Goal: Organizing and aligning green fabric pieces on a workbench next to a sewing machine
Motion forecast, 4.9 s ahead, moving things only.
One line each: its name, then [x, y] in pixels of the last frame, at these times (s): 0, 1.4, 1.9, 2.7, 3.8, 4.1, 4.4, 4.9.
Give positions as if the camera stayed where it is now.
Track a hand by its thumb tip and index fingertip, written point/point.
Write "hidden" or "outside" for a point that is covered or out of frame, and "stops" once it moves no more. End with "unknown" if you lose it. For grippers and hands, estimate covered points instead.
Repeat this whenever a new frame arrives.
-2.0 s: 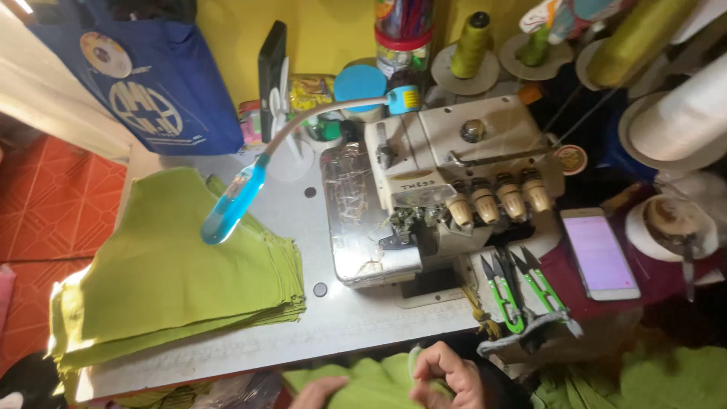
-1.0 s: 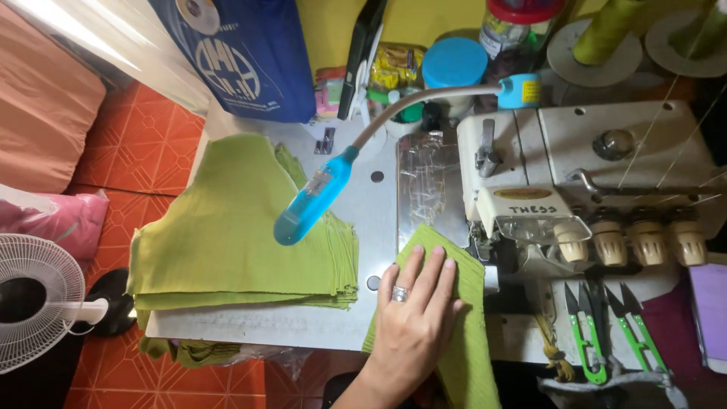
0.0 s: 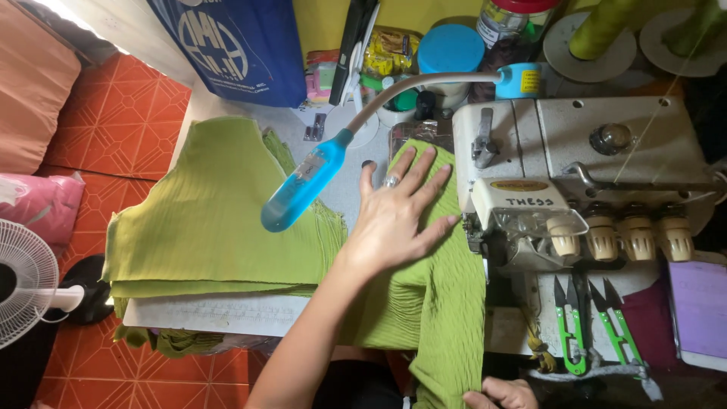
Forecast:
green ribbed fabric piece: [437, 273] [416, 263] [401, 251] [418, 227] [379, 222] [388, 221] [424, 255] [380, 230]
left hand: [455, 215]/[447, 166] [362, 284]/[344, 255] [462, 292]/[457, 243] [436, 174]/[428, 136] [454, 298]/[461, 257] [481, 302]/[495, 264] [448, 244]/[438, 205] [200, 154]/[206, 171]
right hand: [462, 395]/outside [452, 363]/[494, 312] [457, 348]/[467, 326] [456, 295]/[453, 274] [451, 319]/[456, 318] [491, 316]/[486, 296] [474, 306]/[469, 286] [465, 308]/[456, 305]

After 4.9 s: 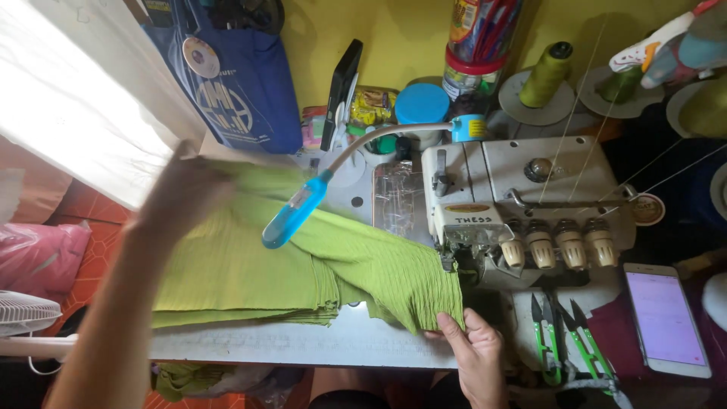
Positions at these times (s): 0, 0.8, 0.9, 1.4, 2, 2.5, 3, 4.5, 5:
green ribbed fabric piece: [363, 250] [417, 290] [416, 290] [407, 295] [406, 297] [402, 293] [380, 264] [374, 265] [366, 279]
green thread snips: [586, 341] [586, 341] [586, 341] [586, 341] [586, 341] [586, 341] [586, 341] [554, 336] [442, 283]
left hand: [214, 192]/[218, 205] [390, 278]/[392, 274] [415, 299]/[401, 296] [443, 260]/[420, 259] [431, 264]/[414, 254] [404, 247]/[416, 246] [444, 300]/[436, 271] [358, 215]/[355, 223] [357, 256]/[358, 255]
right hand: [440, 316]/[433, 315] [443, 322]/[441, 308] [451, 316]/[444, 312] [493, 311]/[445, 301] [443, 318]/[433, 310] [434, 328]/[426, 335] [461, 327]/[447, 355] [538, 344]/[557, 317] [435, 278]/[436, 269]

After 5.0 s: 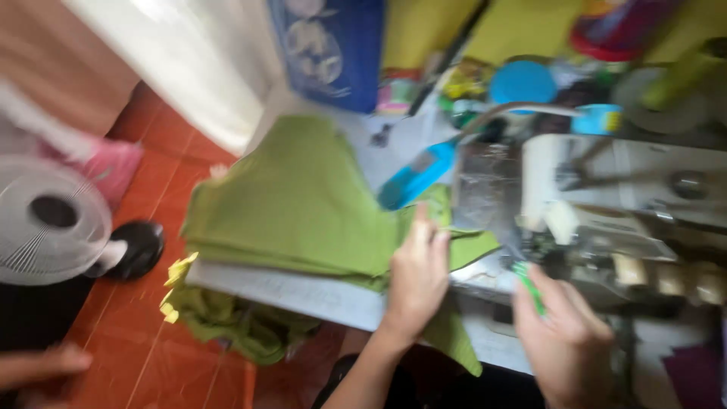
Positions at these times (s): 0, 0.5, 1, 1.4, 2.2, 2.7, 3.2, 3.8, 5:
green ribbed fabric piece: [449, 261] [404, 242] [362, 224] [343, 231] [473, 310] [507, 307] [494, 298] [474, 273] [492, 266]
green thread snips: [526, 282] [599, 319] [670, 356] stops
left hand: [445, 235]/[442, 234] [430, 243]/[432, 248] [250, 196]/[256, 195] [369, 309]/[399, 275] [484, 222]/[492, 213] [535, 282]/[536, 238] [530, 240]/[527, 193] [520, 171]/[512, 134] [527, 250]/[517, 205]

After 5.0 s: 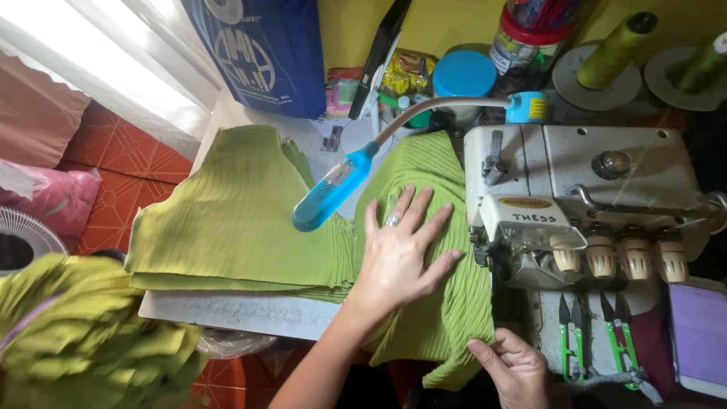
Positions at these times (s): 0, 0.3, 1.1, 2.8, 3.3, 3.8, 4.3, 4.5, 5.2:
green ribbed fabric piece: [437, 267] [432, 253] [415, 206] [395, 228] [402, 268] [368, 248] [346, 246] [429, 249] [440, 274]
left hand: [460, 250]/[450, 205] [453, 206]/[446, 168] [463, 272]/[457, 239] [463, 282]/[458, 262] [389, 229]/[370, 222] [228, 190]/[208, 181] [217, 157]/[225, 148] [414, 267]/[439, 255] [497, 272]/[487, 262]
right hand: [472, 343]/[470, 340] [467, 342]/[468, 331] [464, 305]/[472, 281] [490, 307]/[479, 285] unknown

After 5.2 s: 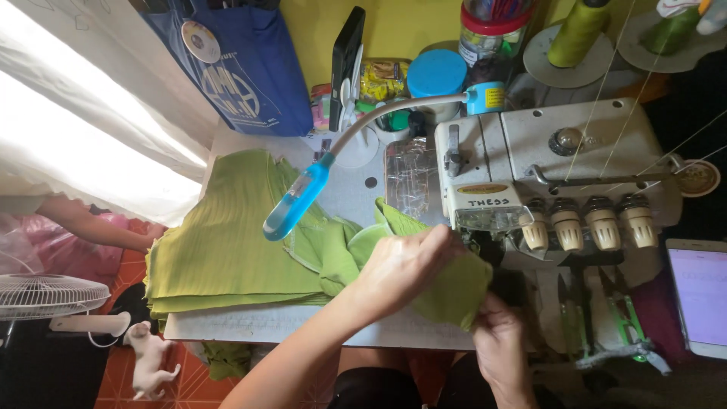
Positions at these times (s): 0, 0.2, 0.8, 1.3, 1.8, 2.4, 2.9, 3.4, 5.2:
green ribbed fabric piece: [415, 267] [416, 278] [410, 274] [396, 277] [381, 250] [361, 238] [358, 233] [353, 245] [415, 355]
green thread snips: [625, 312] [625, 312] [625, 312] [625, 312] [625, 312] [625, 312] [618, 303] [613, 326] [622, 307]
left hand: [456, 258]/[446, 250] [462, 262]/[439, 241] [462, 253]/[451, 237] [439, 243]/[435, 232] [472, 290]/[468, 250] [439, 250]/[417, 228] [433, 214]/[421, 177] [383, 238]/[368, 209] unknown
right hand: [459, 312]/[464, 287] [482, 313]/[462, 292] [473, 308]/[468, 297] [449, 318]/[445, 319] [476, 319]/[467, 345] [467, 267]/[472, 302] [607, 315]/[627, 307] [585, 331]/[588, 308] [500, 314]/[505, 303]

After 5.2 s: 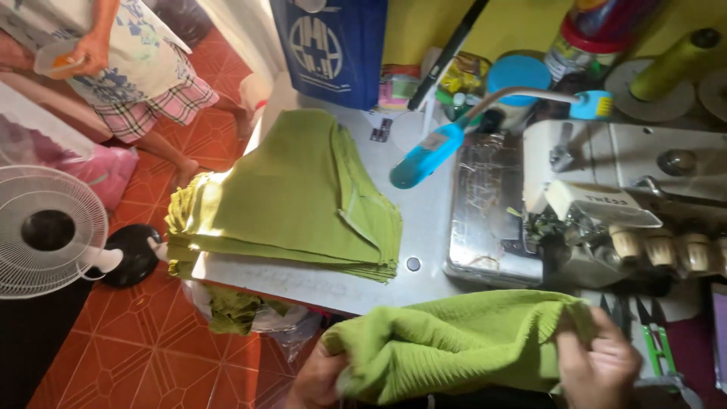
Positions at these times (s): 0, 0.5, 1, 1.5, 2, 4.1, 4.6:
green ribbed fabric piece: [454, 341] [290, 241] [289, 197] stops
green ribbed fabric piece: hidden hidden hidden outside outside [544, 237] [542, 240]
right hand: [563, 315]/[568, 306] [439, 274]/[434, 263] [384, 239]/[368, 237] outside outside unknown

